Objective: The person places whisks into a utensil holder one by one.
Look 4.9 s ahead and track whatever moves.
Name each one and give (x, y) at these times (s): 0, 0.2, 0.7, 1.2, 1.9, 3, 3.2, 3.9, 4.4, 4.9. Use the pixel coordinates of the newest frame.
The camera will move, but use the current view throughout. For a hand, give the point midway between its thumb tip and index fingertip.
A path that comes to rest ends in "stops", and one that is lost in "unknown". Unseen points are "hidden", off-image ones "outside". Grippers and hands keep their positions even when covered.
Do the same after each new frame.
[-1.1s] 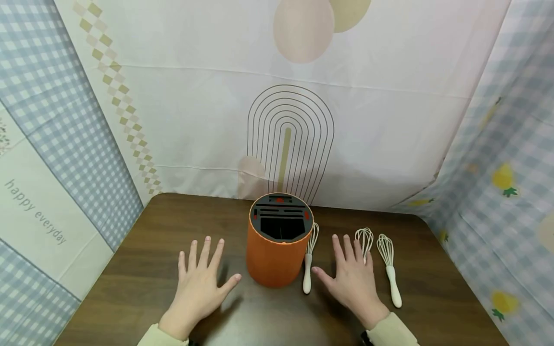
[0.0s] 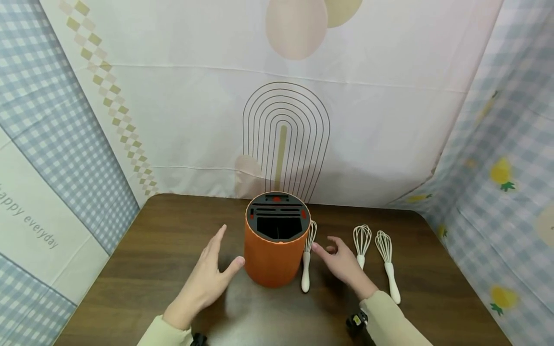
white whisk: (307, 256) (307, 256) (307, 256) (310, 256) (312, 255) (318, 255) (322, 252) (346, 218) (346, 206) (338, 195)
left hand: (235, 240) (237, 235) (246, 223) (255, 216) (257, 217) (256, 215) (256, 216) (258, 215) (259, 216) (260, 219)
right hand: (322, 239) (319, 242) (310, 248) (310, 252) (312, 254) (318, 251) (323, 247) (345, 215) (345, 205) (340, 195)

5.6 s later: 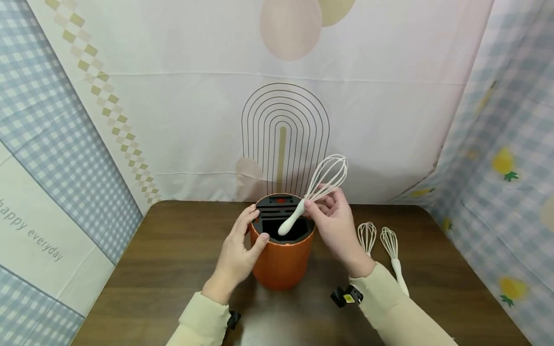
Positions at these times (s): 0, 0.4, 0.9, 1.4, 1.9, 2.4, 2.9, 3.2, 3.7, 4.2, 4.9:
white whisk: (309, 198) (302, 204) (291, 211) (284, 218) (278, 222) (271, 219) stops
white whisk: (367, 250) (367, 250) (367, 250) (367, 250) (367, 250) (367, 250) (367, 250) (367, 250) (367, 250) (366, 263) (363, 258)
right hand: (314, 193) (306, 200) (291, 210) (286, 217) (282, 222) (288, 218) (338, 223) (358, 235) (372, 246) (371, 251) (368, 255)

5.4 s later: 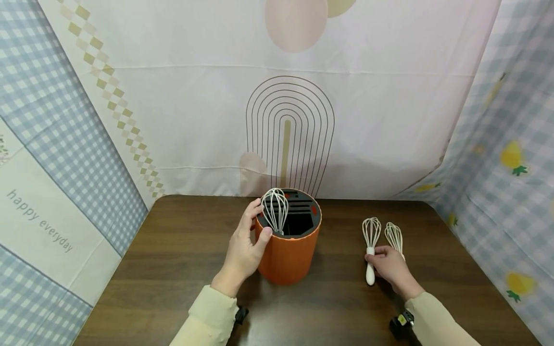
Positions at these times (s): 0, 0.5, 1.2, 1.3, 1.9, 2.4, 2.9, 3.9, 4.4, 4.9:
white whisk: (370, 251) (371, 250) (362, 230) (360, 229) (355, 218) (354, 208) (359, 196) (347, 193) (333, 199) (321, 205)
right hand: (371, 254) (372, 252) (360, 233) (359, 232) (352, 222) (348, 213) (350, 203) (340, 196) (330, 198) (318, 205)

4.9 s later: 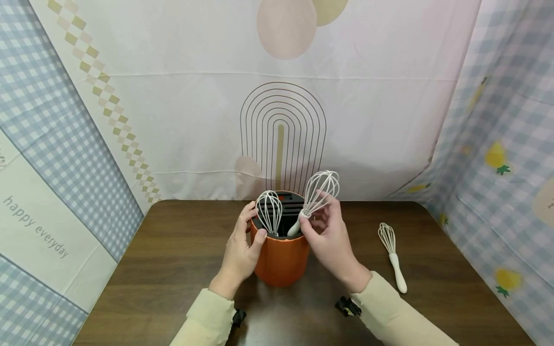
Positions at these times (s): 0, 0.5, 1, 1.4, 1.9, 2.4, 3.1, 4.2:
white whisk: (312, 206) (303, 210) (300, 213) (298, 215) (292, 223) stops
right hand: (310, 206) (307, 208) (303, 209) (301, 211) (296, 217) (308, 216) (366, 230) (401, 249)

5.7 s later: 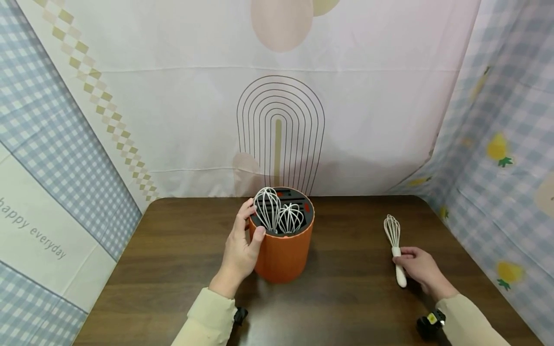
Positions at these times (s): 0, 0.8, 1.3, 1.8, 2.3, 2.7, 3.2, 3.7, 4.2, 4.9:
white whisk: (396, 250) (371, 226) (361, 212) (356, 204) (347, 197) (349, 189) (340, 189) (326, 187) (315, 186) (301, 197)
right hand: (398, 254) (371, 229) (359, 218) (354, 211) (343, 203) (342, 195) (331, 192) (319, 191) (309, 192) (306, 198)

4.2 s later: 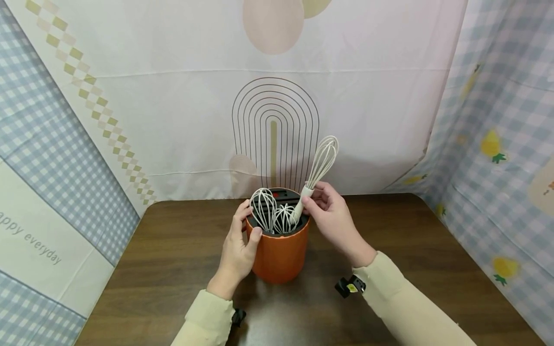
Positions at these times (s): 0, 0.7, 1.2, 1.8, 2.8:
white whisk: (311, 185) (297, 197) (296, 197) (295, 205) (297, 207)
right hand: (305, 192) (302, 197) (304, 175) (300, 203) (325, 219)

